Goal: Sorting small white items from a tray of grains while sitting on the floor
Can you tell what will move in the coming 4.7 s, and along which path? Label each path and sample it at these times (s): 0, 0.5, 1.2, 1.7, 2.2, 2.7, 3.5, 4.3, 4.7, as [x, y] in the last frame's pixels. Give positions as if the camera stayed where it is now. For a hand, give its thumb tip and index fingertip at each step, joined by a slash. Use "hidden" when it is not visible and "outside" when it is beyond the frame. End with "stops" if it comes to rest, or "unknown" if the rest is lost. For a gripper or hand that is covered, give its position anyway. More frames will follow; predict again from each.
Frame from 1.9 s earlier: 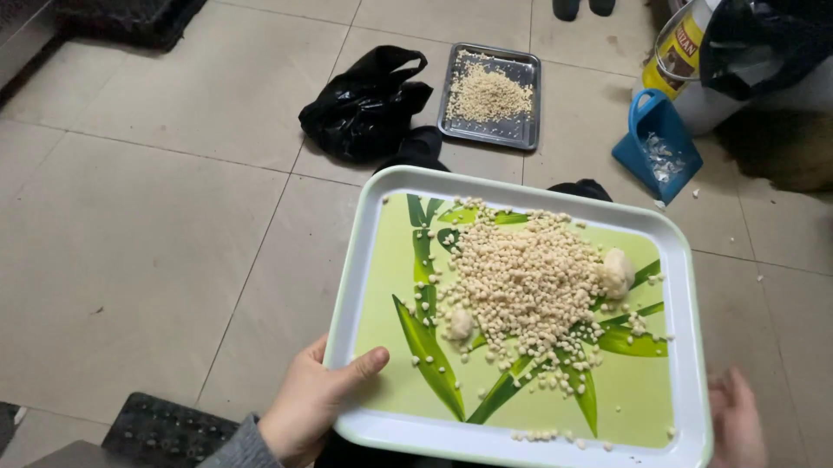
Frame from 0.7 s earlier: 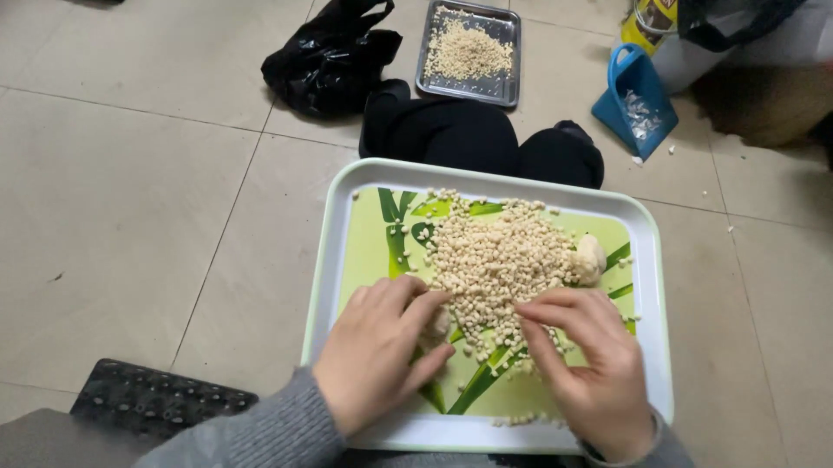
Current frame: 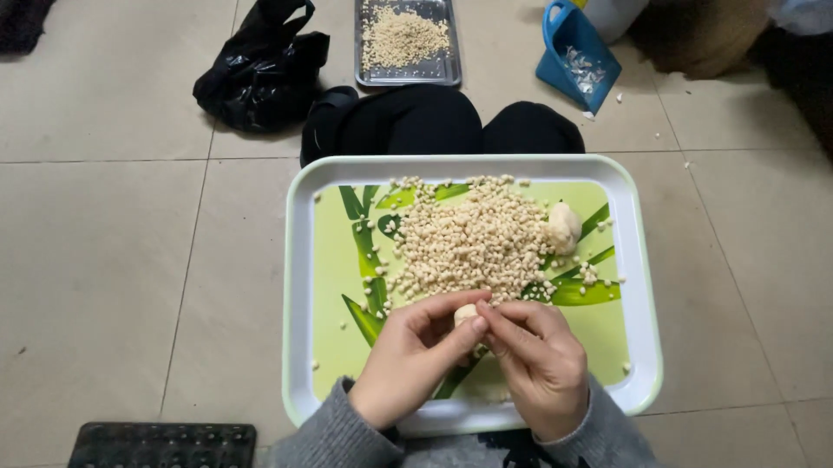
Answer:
small white dough ball: [467, 316] [469, 340] [458, 342] [450, 353] [442, 356] [452, 344] [473, 348] [453, 348] [465, 346]
left hand: [477, 330]/[490, 302] [487, 349]/[493, 342] [486, 337]/[491, 341] [483, 354]/[484, 352] [484, 337]/[480, 347] [471, 353]/[488, 309] [489, 355]/[495, 331] [472, 349]/[489, 336] [485, 352]/[492, 335]
right hand: [482, 341]/[477, 313] [510, 334]/[512, 327] [503, 339]/[498, 325] [496, 353]/[492, 339] [512, 327]/[511, 325] [508, 329]/[500, 311] [510, 334]/[513, 331] [510, 342]/[511, 357] [503, 339]/[509, 333]

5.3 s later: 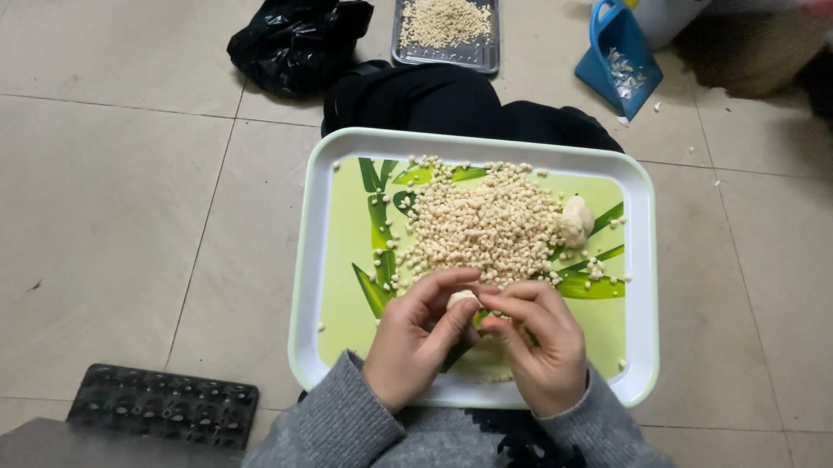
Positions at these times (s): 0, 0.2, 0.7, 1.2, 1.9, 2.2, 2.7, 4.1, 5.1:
small white dough ball: [462, 302] [464, 308] [448, 306] [454, 308] [463, 310] [438, 307] [458, 300] [466, 308] [462, 298]
left hand: [472, 311]/[479, 276] [478, 318]/[484, 278] [472, 316]/[477, 290] [472, 309]/[486, 297] [479, 318]/[482, 280] [464, 308]/[478, 293] [474, 310]/[480, 285] [479, 316]/[483, 284] [474, 309]/[472, 278]
right hand: [487, 319]/[486, 296] [481, 326]/[477, 294] [518, 308]/[511, 309] [491, 317]/[497, 304] [488, 319]/[486, 308] [506, 313]/[503, 320] [490, 323]/[497, 317] [498, 308]/[497, 322] [492, 311]/[516, 260]

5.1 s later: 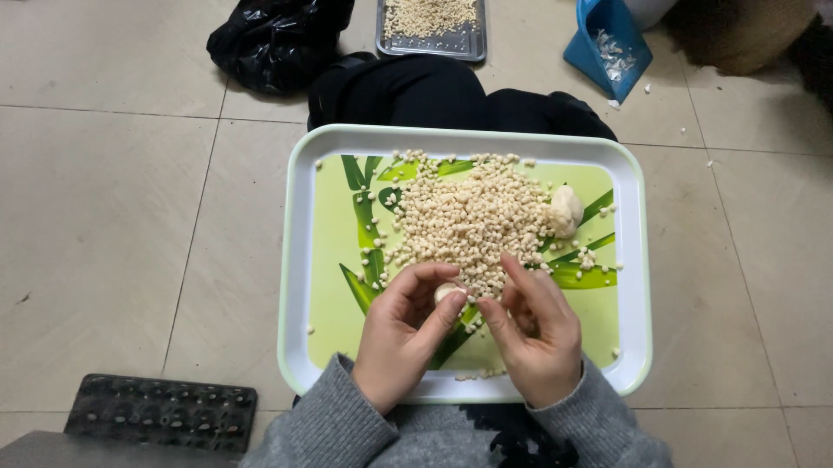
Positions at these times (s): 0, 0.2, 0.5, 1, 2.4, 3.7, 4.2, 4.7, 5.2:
small white dough ball: [449, 294] [449, 298] [450, 307] [428, 301] [470, 298] [438, 309] hidden hidden hidden
left hand: [461, 305]/[458, 274] [462, 308]/[461, 275] [466, 316]/[470, 286] [455, 299]/[462, 289] [479, 305]/[478, 298] [473, 310]/[480, 308] [459, 306]/[459, 313] [462, 286]/[467, 278] [475, 308]/[473, 308]
right hand: [480, 305]/[502, 253] [469, 318]/[468, 284] [480, 307]/[481, 310] [492, 299]/[491, 278] [486, 308]/[487, 293] [483, 312]/[482, 295] [497, 303]/[494, 300] [487, 305]/[490, 291] [484, 309]/[484, 295]

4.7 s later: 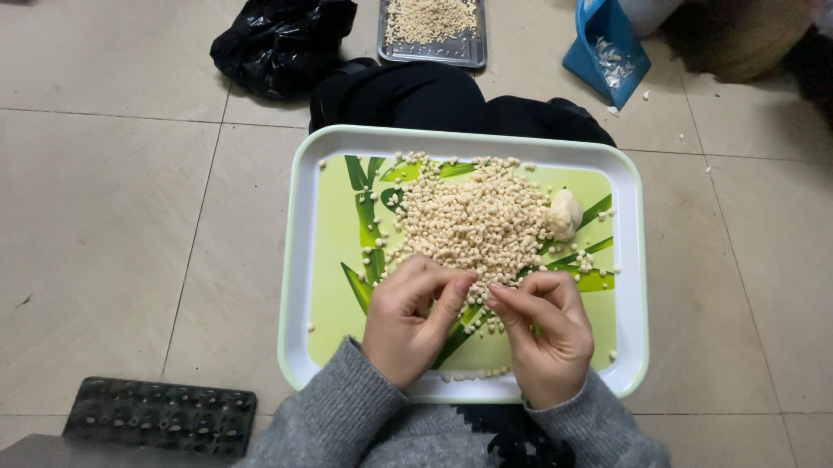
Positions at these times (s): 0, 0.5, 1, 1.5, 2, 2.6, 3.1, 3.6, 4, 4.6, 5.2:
small white dough ball: hidden hidden hidden [425, 274] [464, 292] hidden hidden hidden hidden hidden hidden
left hand: [466, 284]/[471, 276] [478, 306]/[476, 306] [461, 284]/[444, 316] [439, 294]/[450, 260] [473, 300]/[477, 259] [452, 298]/[477, 284] [482, 307]/[490, 288] [458, 297]/[457, 298] [483, 311]/[456, 323] [456, 304]/[463, 287] [480, 304]/[488, 283]
right hand: [490, 304]/[493, 290] [487, 307]/[487, 294] [524, 290]/[511, 315] [492, 299]/[485, 288] [481, 306]/[480, 287] [509, 294]/[506, 298] [492, 304]/[495, 305] [483, 315]/[492, 311] [502, 301]/[513, 294] [484, 309]/[499, 309] [486, 311]/[486, 296]

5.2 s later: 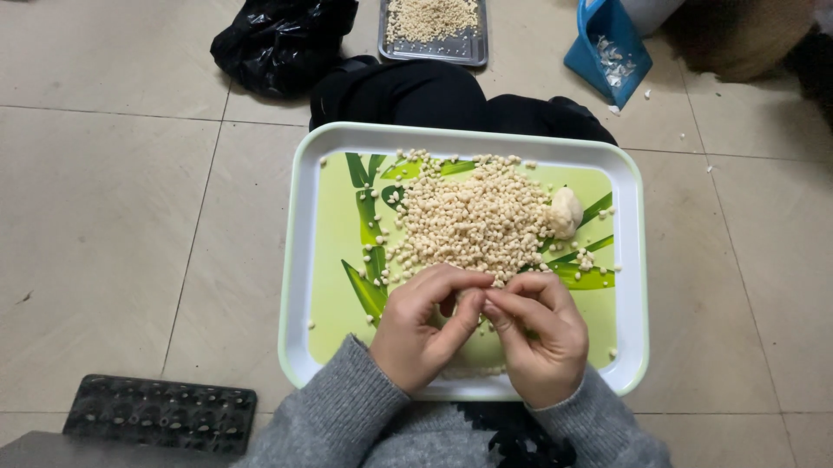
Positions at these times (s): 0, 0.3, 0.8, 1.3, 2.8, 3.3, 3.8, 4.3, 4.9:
small white dough ball: hidden hidden hidden hidden hidden hidden hidden [464, 289] [440, 275]
left hand: [481, 302]/[489, 281] [481, 305]/[487, 290] [443, 302]/[471, 303] [474, 309]/[469, 312] [464, 313]/[466, 311] [472, 298]/[450, 312] [449, 287]/[470, 258] [478, 301]/[478, 256] [461, 285]/[463, 244]
right hand: [486, 310]/[487, 294] [498, 307]/[501, 298] [495, 304]/[496, 293] [484, 315]/[486, 301] [491, 314]/[496, 307] [497, 295]/[512, 293] [484, 304]/[490, 282] [479, 309]/[477, 280] [517, 297]/[516, 300]

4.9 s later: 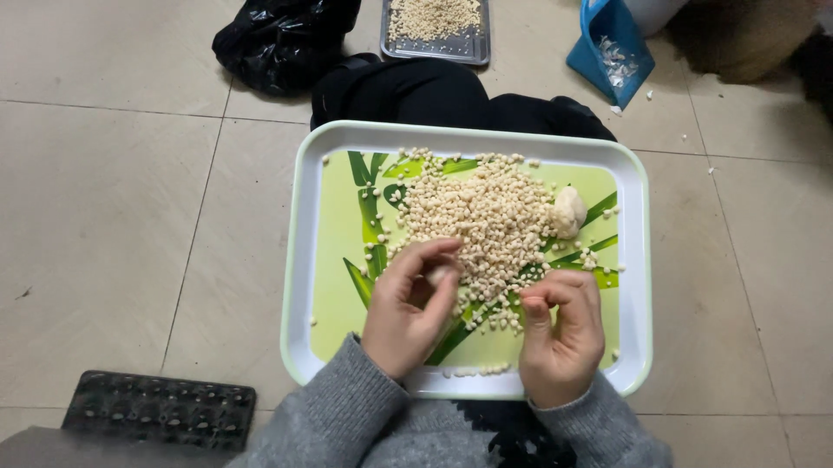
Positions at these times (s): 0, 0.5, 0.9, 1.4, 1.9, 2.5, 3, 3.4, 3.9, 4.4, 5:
small white dough ball: [440, 274] [446, 303] [444, 304] [441, 305] [438, 306] [431, 305] [426, 303] [437, 310] [431, 308] [445, 302] [462, 295]
left hand: [461, 284]/[464, 243] [484, 302]/[486, 298] [480, 303]/[473, 306] [477, 295]/[459, 295] [483, 306]/[484, 298] [467, 309]/[465, 314] [476, 294]/[473, 273] [479, 305]/[484, 294] [465, 306]/[464, 308] [475, 295]/[466, 285] [473, 300]/[477, 250]
right hand: [517, 296]/[516, 299] [488, 306]/[488, 291] [491, 306]/[493, 300] [487, 306]/[491, 295] [488, 306]/[485, 290] [497, 314]/[498, 310] [489, 301]/[494, 287] [490, 306]/[488, 290] [491, 310]/[492, 299] [495, 296]/[507, 286] [478, 311]/[475, 289]

